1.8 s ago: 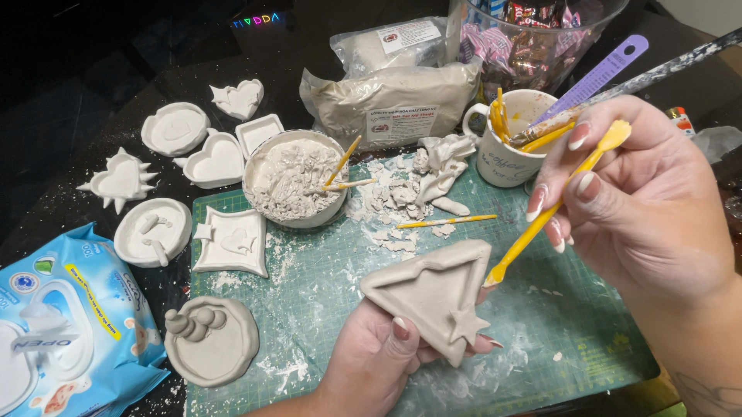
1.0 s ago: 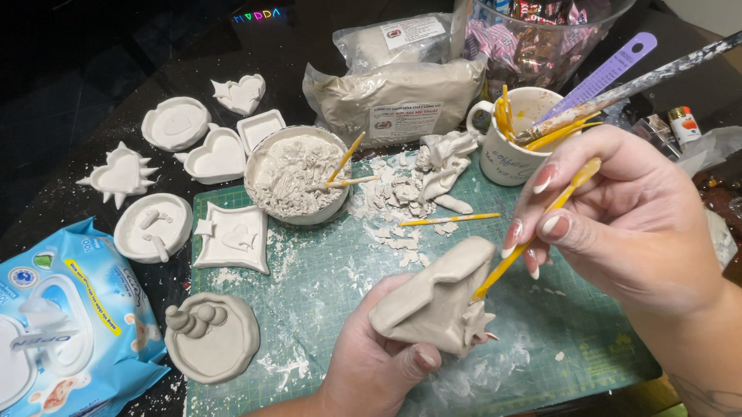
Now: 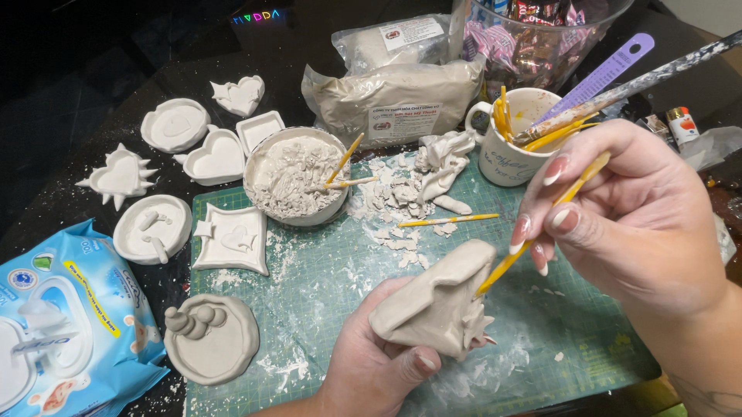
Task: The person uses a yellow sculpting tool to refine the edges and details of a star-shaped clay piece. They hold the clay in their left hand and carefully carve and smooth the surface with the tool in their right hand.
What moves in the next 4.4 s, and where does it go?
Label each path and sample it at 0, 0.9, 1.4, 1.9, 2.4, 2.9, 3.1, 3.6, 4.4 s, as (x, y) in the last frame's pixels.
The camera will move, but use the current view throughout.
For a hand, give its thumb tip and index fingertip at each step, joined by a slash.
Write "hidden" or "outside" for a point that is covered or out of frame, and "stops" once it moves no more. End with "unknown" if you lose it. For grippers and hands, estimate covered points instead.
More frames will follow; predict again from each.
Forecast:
triangular clay dish with star: (438, 303) (438, 303) (436, 303) (426, 289) (430, 293) (426, 285) (426, 286) (433, 305) (421, 282)
yellow sculpting tool: (541, 225) (541, 218) (531, 229) (555, 206) (559, 215) (572, 203) (544, 220) (502, 246) (542, 207)
left hand: (430, 362)/(439, 291) (430, 365)/(437, 291) (430, 361)/(438, 287) (392, 302)/(441, 253) (396, 302)/(447, 256) (406, 318)/(430, 259) (407, 319)/(432, 264) (406, 321)/(443, 273) (397, 302)/(433, 254)
right hand: (560, 217)/(561, 184) (557, 205)/(561, 174) (541, 219)/(540, 188) (585, 176)/(584, 146) (589, 188)/(574, 153) (604, 168)/(580, 128) (577, 189)/(547, 157) (510, 209)/(503, 189) (568, 182)/(559, 137)

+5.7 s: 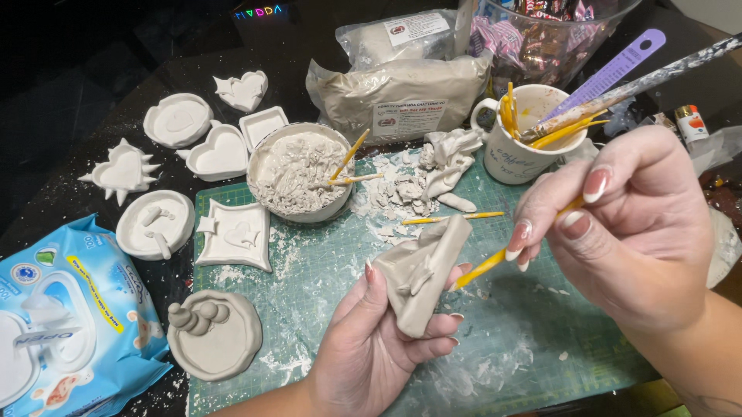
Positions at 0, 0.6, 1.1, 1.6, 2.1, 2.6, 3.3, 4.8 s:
triangular clay dish with star: (421, 273) (429, 286) (429, 285) (427, 284) (430, 285) stops
yellow sculpting tool: (533, 236) (530, 240) (534, 243) (535, 246) (535, 249) (537, 249) (548, 248) (547, 250)
left hand: (377, 270)/(429, 249) (383, 277)/(427, 255) (384, 276)/(431, 253) (380, 274)/(432, 252) (381, 275)/(429, 252) (385, 277)/(428, 256) stops
right hand: (573, 219)/(602, 198) (568, 228)/(599, 208) (570, 231)/(608, 219) (568, 238)/(611, 225) (571, 241)/(610, 233) (571, 242)/(614, 234) (584, 238)/(628, 229) (581, 242)/(626, 236)

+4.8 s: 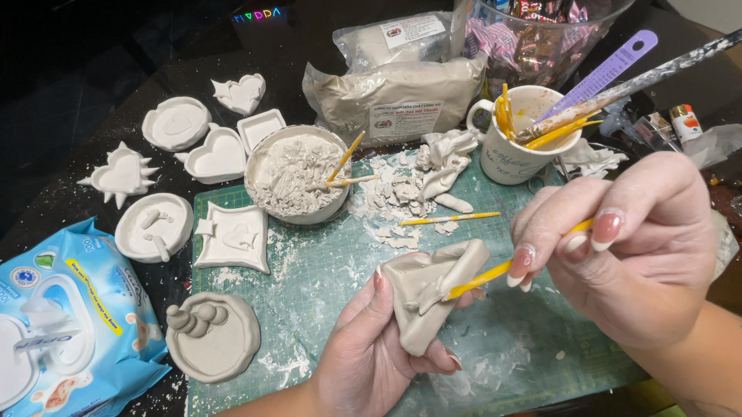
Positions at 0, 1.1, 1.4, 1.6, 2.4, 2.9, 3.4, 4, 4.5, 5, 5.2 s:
triangular clay dish with star: (429, 291) (434, 290) (412, 276) (409, 279) (414, 280) (421, 291) (422, 290) (422, 289) (422, 285) (443, 298) (436, 296)
yellow sculpting tool: (538, 250) (584, 230) (589, 144) (580, 165) (568, 205) (599, 242) (599, 263) (604, 256) (608, 246) (573, 216) (566, 221)
left hand: (386, 280)/(426, 260) (402, 291)/(417, 259) (412, 315)/(374, 248) (415, 328)/(366, 261) (421, 336)/(371, 274) (435, 346)/(381, 289) (436, 344)/(384, 288) (435, 345)/(385, 286) (431, 338)/(384, 280) (433, 354)/(423, 263) (422, 347)/(423, 258)
right hand: (570, 242)/(614, 236) (656, 203)/(689, 195) (639, 101)/(637, 66) (633, 132)/(621, 117) (644, 160)/(606, 172) (684, 220)/(571, 259) (677, 264)/(639, 260) (701, 242)/(595, 278) (708, 223)/(650, 223) (624, 132)/(610, 135) (608, 134)/(593, 142)

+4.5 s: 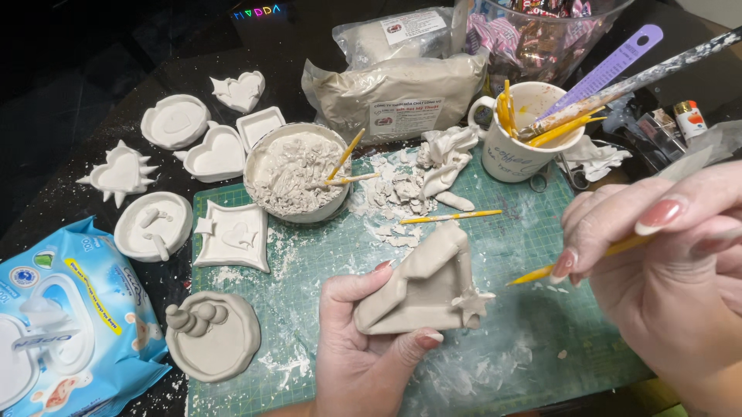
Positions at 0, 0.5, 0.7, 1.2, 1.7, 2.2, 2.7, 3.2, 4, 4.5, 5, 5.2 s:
triangular clay dish with star: (422, 285) (443, 299) (436, 297) (439, 299) (426, 270) (409, 269) (405, 269) (408, 270) stops
yellow sculpting tool: (612, 248) (576, 217) (569, 222) (546, 279) (554, 232) (539, 286) (510, 300) (502, 295) (526, 295) (527, 305) (520, 312) (523, 315)
left hand: (431, 339)/(383, 280) (433, 357)/(423, 263) (422, 350)/(423, 258) (420, 341)/(435, 259) (433, 312)/(405, 232) (423, 293)/(392, 237) (419, 296)/(385, 238) (423, 299)/(388, 238) (426, 303)/(393, 238) (427, 302)/(392, 237) (428, 306)/(393, 235) (431, 307)/(388, 238)
right hand: (716, 225)/(656, 224) (629, 130)/(615, 134) (613, 132)/(597, 141) (562, 207)/(568, 220) (593, 146)/(579, 159) (574, 313)/(515, 284) (530, 339)/(509, 322) (538, 336)/(520, 324) (553, 323)/(497, 295) (560, 350)/(504, 302) (538, 361)/(486, 309) (553, 352)/(496, 305)

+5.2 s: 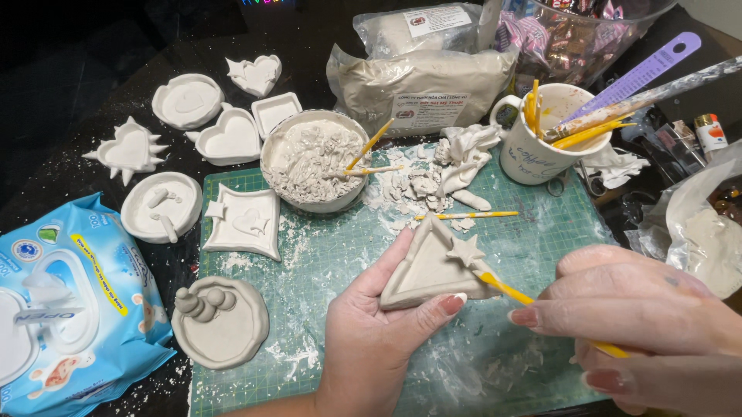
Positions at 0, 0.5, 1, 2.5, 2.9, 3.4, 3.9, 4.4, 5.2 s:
yellow sculpting tool: (559, 317) (637, 272) (608, 295) (606, 307) (591, 314) (586, 314) (601, 316) (610, 313) (591, 313)
left hand: (457, 304)/(409, 232) (470, 314)/(405, 214) (467, 319)/(407, 218) (473, 319)/(420, 230) stops
right hand: (591, 356)/(528, 306) outside/(624, 292) (681, 331)/(663, 342) (654, 340)/(653, 349) (619, 347)/(613, 347) (596, 342)/(576, 344) (675, 358)/(648, 348) (705, 394)/(655, 352) (624, 345)/(618, 345)

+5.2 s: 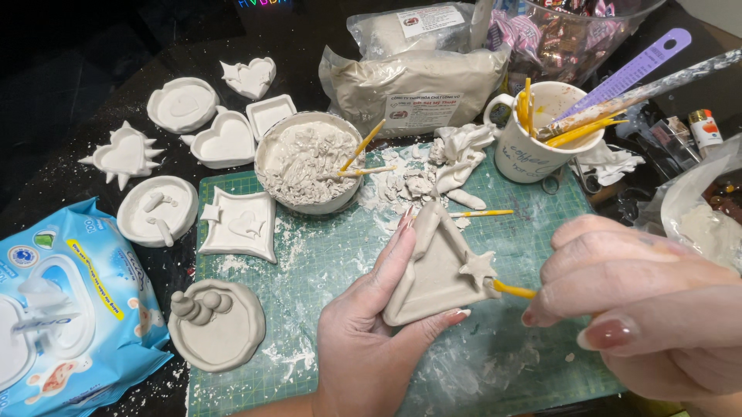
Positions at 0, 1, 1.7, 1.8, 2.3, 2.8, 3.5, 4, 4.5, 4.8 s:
triangular clay dish with star: (436, 271) (436, 262) (418, 255) (416, 256) (423, 261) stops
yellow sculpting tool: (576, 308) (643, 217) (586, 207) (566, 208) (549, 203) (565, 206) (566, 210) (570, 209) (584, 209) (575, 213)
left hand: (461, 317)/(408, 230) (458, 313)/(401, 217) (444, 290)/(379, 214) (443, 294)/(381, 216) (451, 298)/(386, 220) stops
right hand: (608, 339)/(603, 339) outside/(634, 244) (620, 187)/(630, 158) (593, 184)/(600, 162) (566, 177)/(580, 163) (583, 185)/(605, 173) (582, 190)/(609, 177) (583, 189)/(612, 179) (596, 192)/(638, 181) (587, 197)/(622, 185)

